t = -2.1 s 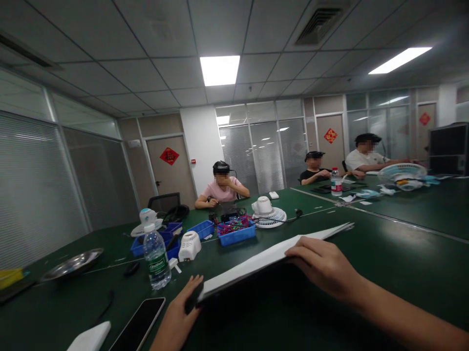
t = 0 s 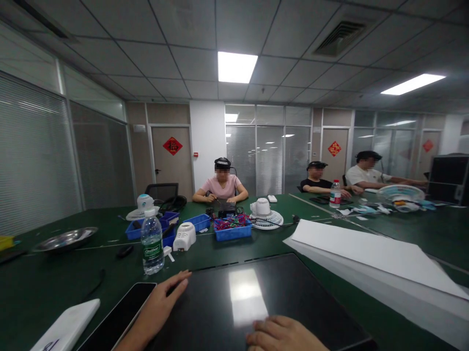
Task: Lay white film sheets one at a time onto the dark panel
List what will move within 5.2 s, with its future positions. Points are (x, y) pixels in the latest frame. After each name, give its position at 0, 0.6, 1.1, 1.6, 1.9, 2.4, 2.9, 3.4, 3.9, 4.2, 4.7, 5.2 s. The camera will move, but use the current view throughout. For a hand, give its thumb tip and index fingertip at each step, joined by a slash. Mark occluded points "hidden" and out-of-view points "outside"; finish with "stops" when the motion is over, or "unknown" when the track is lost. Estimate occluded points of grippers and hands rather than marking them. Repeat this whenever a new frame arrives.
dark glossy display panel: (260, 302) (248, 288) (248, 288) (248, 288) (248, 288) hidden hidden hidden hidden hidden hidden hidden
opaque white sheet: (370, 252) (370, 252) (395, 251) (420, 257) (367, 266) (301, 282) (298, 281) (298, 281) hidden hidden hidden hidden
translucent white film sheet: hidden hidden hidden hidden (441, 258) (441, 258) (414, 262) (347, 282) (279, 285) (261, 291) (257, 289) hidden
translucent white film sheet: hidden hidden hidden hidden hidden hidden hidden (411, 258) (411, 258) (411, 258) (405, 261) (330, 274)
left hand: (187, 279)/(192, 273) (202, 293)/(196, 278) (214, 295)/(205, 276) (208, 298)/(205, 277) (208, 289)/(206, 273) (210, 298)/(209, 276) (208, 299)/(207, 284) (208, 294)/(207, 283) (209, 291)/(207, 278) (210, 295)/(208, 282) (207, 297)/(204, 280) (206, 290)/(204, 282)

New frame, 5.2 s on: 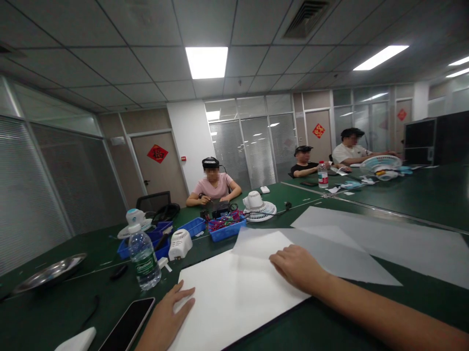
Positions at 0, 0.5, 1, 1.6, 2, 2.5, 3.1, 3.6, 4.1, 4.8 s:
dark glossy display panel: hidden hidden hidden hidden hidden hidden hidden hidden (257, 314) (245, 304)
translucent white film sheet: (308, 258) (250, 283) (247, 285) hidden hidden hidden hidden hidden hidden hidden
translucent white film sheet: (388, 241) (388, 241) (388, 242) (366, 242) (286, 272) (260, 283) (247, 287) (245, 289) (247, 278) (240, 273)
left hand: (193, 298)/(192, 290) (195, 298)/(192, 286) (190, 298)/(191, 285) (188, 300)/(188, 288) (190, 299)/(190, 287) (193, 299)/(192, 285) (187, 307)/(190, 286) (190, 303)/(188, 286) (179, 297)/(187, 283) (174, 317)/(192, 284)
right hand: (279, 263)/(278, 266) (276, 272)/(265, 260) (321, 238)/(323, 232) (306, 231)/(297, 222) (266, 315)/(253, 293) (268, 342)/(252, 302) (277, 332)/(258, 299) (272, 335)/(256, 302) (282, 322)/(285, 319) (274, 292)/(267, 286)

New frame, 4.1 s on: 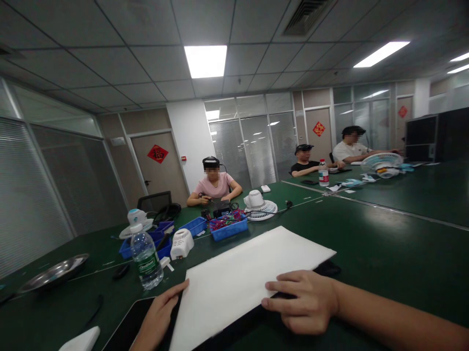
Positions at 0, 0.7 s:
dark glossy display panel: (260, 312) (246, 303)
left hand: (182, 296)/(189, 282) (177, 316)/(194, 283)
right hand: (286, 320)/(288, 317) (276, 290)/(270, 284)

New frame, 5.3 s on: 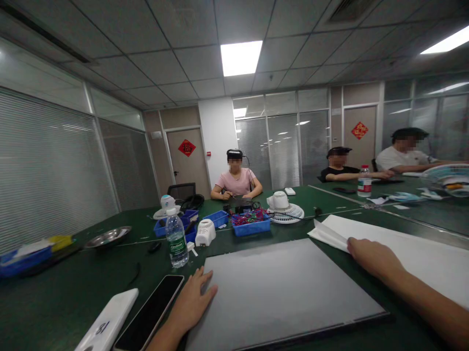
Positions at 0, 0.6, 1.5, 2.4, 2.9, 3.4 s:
opaque white sheet: (403, 255) (403, 255) (403, 255) (403, 255) (442, 268) (308, 286)
translucent white film sheet: hidden hidden (419, 282) (276, 292) stops
translucent white film sheet: (392, 268) (347, 277) (274, 292) hidden hidden hidden

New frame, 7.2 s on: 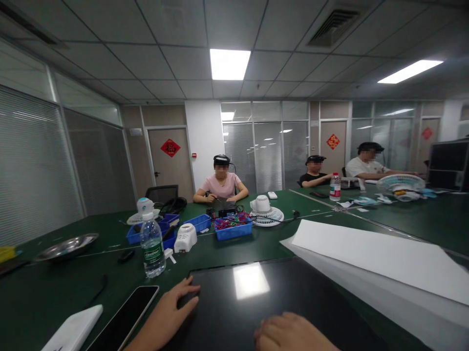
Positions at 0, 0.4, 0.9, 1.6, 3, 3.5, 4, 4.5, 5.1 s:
opaque white sheet: (377, 254) (377, 254) (342, 268) (268, 296) (268, 299) hidden hidden hidden hidden
translucent white film sheet: (191, 276) (191, 276) (191, 276) (191, 276) (276, 283) (262, 301) (258, 293) (259, 293) hidden
translucent white film sheet: hidden hidden hidden hidden (401, 257) (401, 257) (401, 257) (406, 263) (296, 276)
left hand: (197, 295)/(199, 284) (198, 295)/(195, 279) (196, 297)/(188, 282) (202, 305)/(196, 281) (205, 298)/(200, 279) (199, 294)/(199, 277) (202, 293)/(199, 280) (204, 294)/(202, 282) (205, 296)/(203, 280)
right hand: (261, 339)/(260, 326) (310, 252)/(316, 242) unknown

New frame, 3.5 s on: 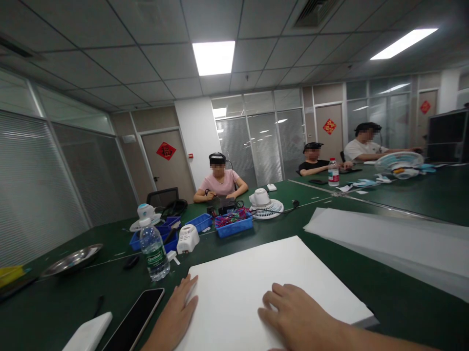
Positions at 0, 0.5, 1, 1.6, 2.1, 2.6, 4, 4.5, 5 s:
translucent white film sheet: (388, 239) (388, 239) (400, 243) (286, 269) (267, 285) (259, 289) (259, 289) hidden hidden
translucent white film sheet: hidden hidden hidden (402, 249) (402, 249) (406, 252) (415, 256) (315, 272) (291, 277)
right hand: outside/(266, 321) (280, 321)/(265, 290) (327, 235)/(334, 234) (271, 299)/(268, 289) (276, 304)/(262, 281) (324, 241)/(330, 237) (327, 237)/(326, 229) (272, 301)/(262, 273) (297, 254)/(303, 251)

